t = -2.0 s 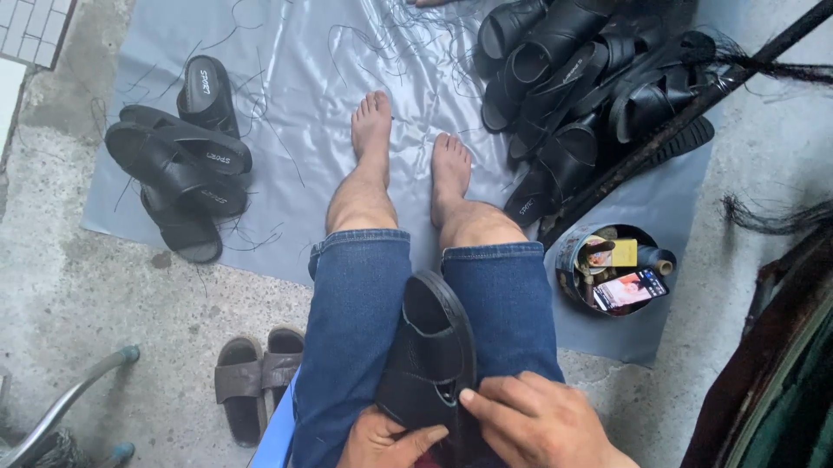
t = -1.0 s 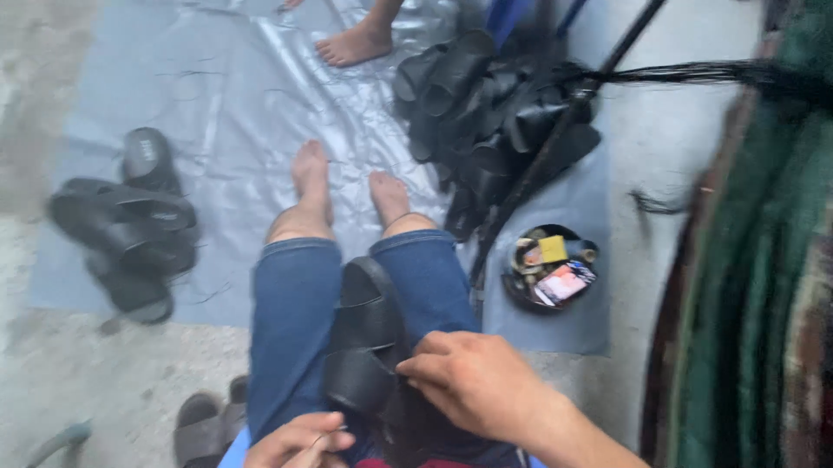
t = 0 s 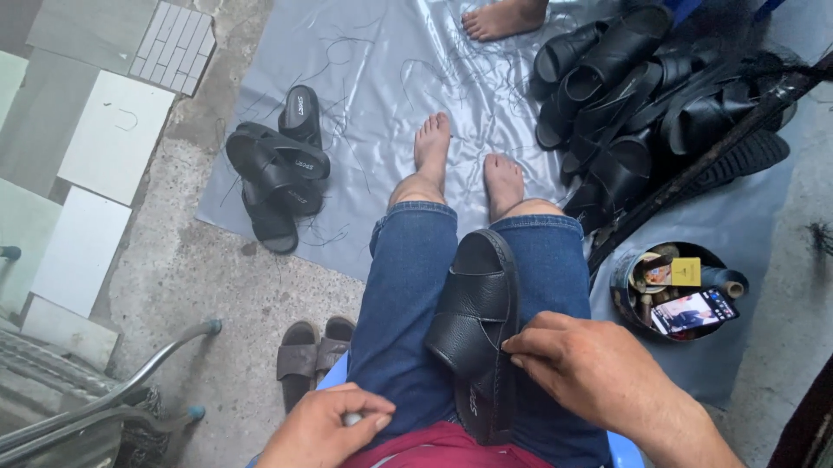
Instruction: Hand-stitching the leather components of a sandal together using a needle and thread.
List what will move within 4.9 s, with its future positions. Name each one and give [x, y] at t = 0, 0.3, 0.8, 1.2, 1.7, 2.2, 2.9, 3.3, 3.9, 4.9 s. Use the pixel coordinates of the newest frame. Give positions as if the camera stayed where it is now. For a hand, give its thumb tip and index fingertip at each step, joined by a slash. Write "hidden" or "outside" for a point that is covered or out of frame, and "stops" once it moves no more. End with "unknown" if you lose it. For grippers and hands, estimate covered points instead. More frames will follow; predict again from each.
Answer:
black stitching thread: hidden [398, 412] [441, 373] hidden hidden hidden hidden hidden hidden hidden
left hand: [385, 419]/[394, 413] [396, 427]/[399, 423] [438, 381]/[437, 370] [463, 385]/[447, 379] [460, 382]/[440, 383] [457, 391]/[450, 386] [391, 400]/[393, 392] [449, 392]/[449, 370] unknown
right hand: [516, 362]/[506, 350] [514, 363]/[505, 353] [512, 361]/[505, 352] [510, 364]/[504, 353] [507, 367]/[502, 357] [498, 357]/[510, 344] [504, 362]/[512, 356] [508, 363]/[516, 354] [533, 374]/[528, 363] [510, 369]/[497, 357]

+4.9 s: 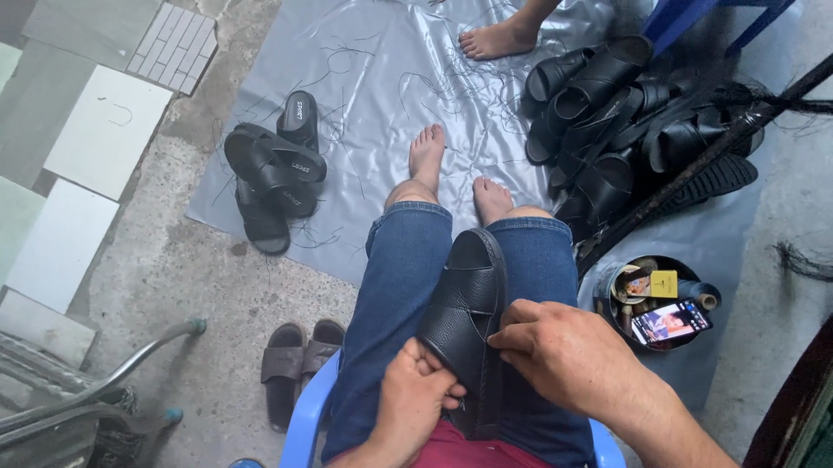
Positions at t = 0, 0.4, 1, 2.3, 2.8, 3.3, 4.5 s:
stitching awl with brass collar: hidden hidden hidden hidden [524, 350] [540, 350] [554, 361]
left hand: [452, 375]/[439, 367] [452, 381]/[438, 380] [475, 379]/[464, 335] [478, 388]/[489, 380] [428, 386]/[424, 373] [215, 351]/[222, 365] [434, 375]/[442, 385]
right hand: [503, 355]/[490, 345] [496, 351]/[490, 341] [573, 375]/[527, 322] [805, 359]/[790, 352] [521, 366]/[522, 336] [514, 345]/[517, 343] [516, 360]/[508, 335]

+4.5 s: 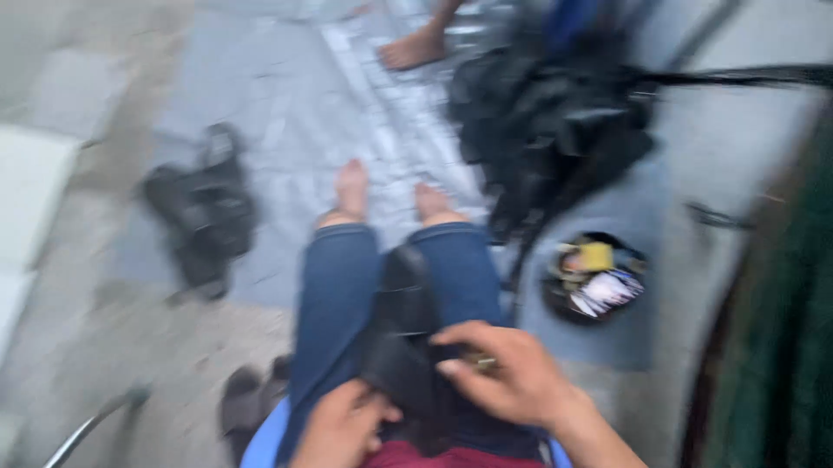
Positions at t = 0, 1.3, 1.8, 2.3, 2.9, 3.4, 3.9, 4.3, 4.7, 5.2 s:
black leather slide sandal: [404, 344] [411, 332] [431, 351] [410, 348] [424, 361] [424, 361] [416, 361] [419, 356] [416, 357] [407, 354]
stitching awl with brass collar: [482, 363] [432, 373] [449, 377] [458, 370] [530, 354] [523, 362] hidden hidden hidden hidden
right hand: [445, 370]/[436, 345] [426, 373]/[428, 374] [457, 402]/[461, 403] [438, 367]/[430, 360] [473, 355]/[456, 352] [493, 355]/[478, 328] [429, 436]/[449, 349] [432, 437]/[452, 359] [449, 417]/[451, 355] [467, 390]/[448, 352]

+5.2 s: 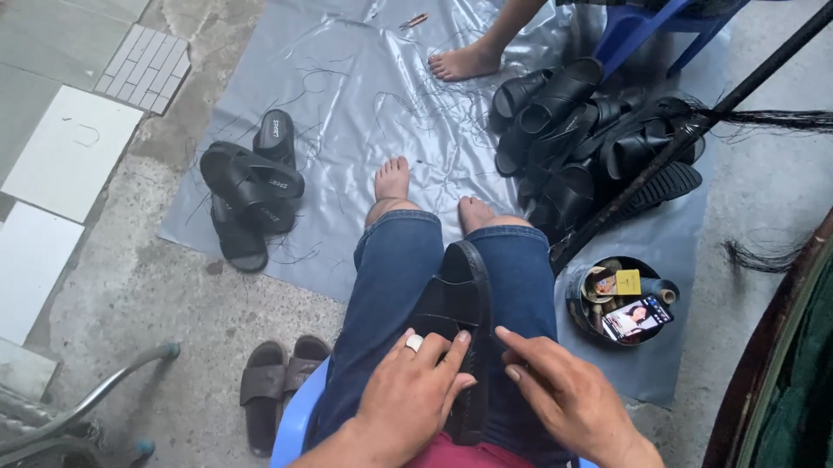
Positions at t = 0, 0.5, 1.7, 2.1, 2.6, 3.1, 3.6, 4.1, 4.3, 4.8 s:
left hand: [473, 375]/[467, 333] [466, 368]/[464, 348] [475, 361]/[475, 355] [472, 363]/[469, 351] [469, 359]/[468, 351] [470, 360]/[470, 355] [471, 361]/[471, 355] [465, 360]/[474, 354] [463, 361]/[464, 355] [448, 386]/[448, 391]
right hand: [512, 372]/[496, 333] [510, 366]/[482, 340] [515, 370]/[494, 338] [513, 365]/[486, 339] [506, 358]/[484, 337] [515, 361]/[485, 337] [506, 355]/[484, 336] stops

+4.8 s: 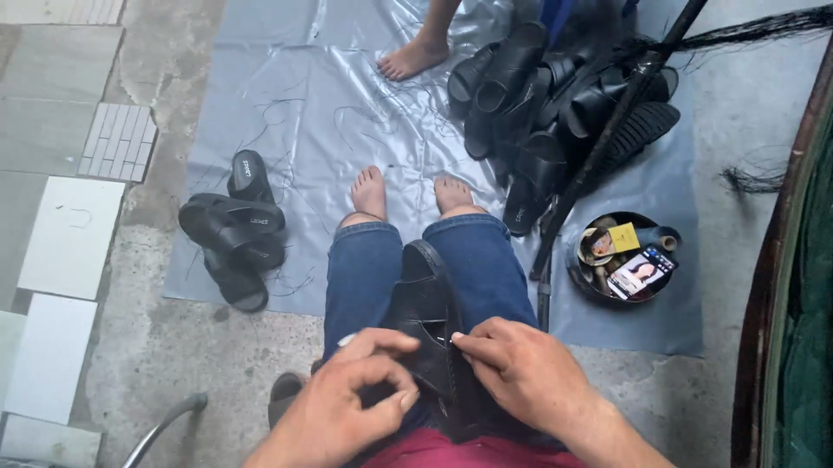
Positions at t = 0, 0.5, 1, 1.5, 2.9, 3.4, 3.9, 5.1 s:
black leather slide sandal: [427, 338] [423, 334] [423, 339] [417, 340] [415, 339] [404, 344] [419, 343] [412, 348]
stitching awl with brass collar: [449, 341] [446, 341] [478, 343] [510, 346] [491, 344] [507, 333] [508, 333] [438, 346]
black stitching thread: [432, 337] [430, 334] [428, 344] [425, 354] hidden hidden hidden hidden
left hand: [408, 397]/[410, 402] [421, 349]/[409, 330] [426, 352]/[439, 331] [424, 375]/[419, 344] [398, 391]/[393, 395] [409, 396]/[405, 357] [403, 353]/[426, 324] [295, 336]/[313, 327]
right hand: [472, 356]/[454, 338] [464, 361]/[450, 339] [493, 377]/[460, 340] [473, 353]/[471, 354] [471, 348]/[471, 328] [473, 331]/[470, 323] [473, 327]/[469, 318] [474, 358]/[441, 338]

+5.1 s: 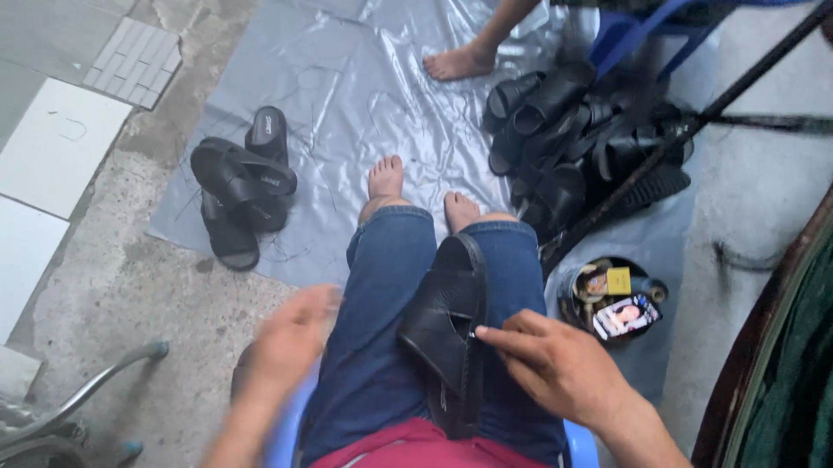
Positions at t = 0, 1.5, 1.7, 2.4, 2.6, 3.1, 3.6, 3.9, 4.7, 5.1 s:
black leather slide sandal: [446, 331] [451, 323] [453, 320] [448, 315] [448, 313] [450, 318] [458, 321] stops
black stitching thread: hidden [469, 330] [466, 327] [456, 318] [455, 318] [460, 322] [465, 326] [469, 327] [467, 321] [464, 332]
left hand: [324, 296]/[338, 292] [470, 347]/[466, 336] [472, 345]/[472, 336] [466, 343]/[467, 330] [463, 344]/[465, 332] [457, 345]/[462, 333] [466, 348]/[463, 331] [468, 342]/[464, 337] [473, 361]/[469, 336] [469, 344]/[455, 342]

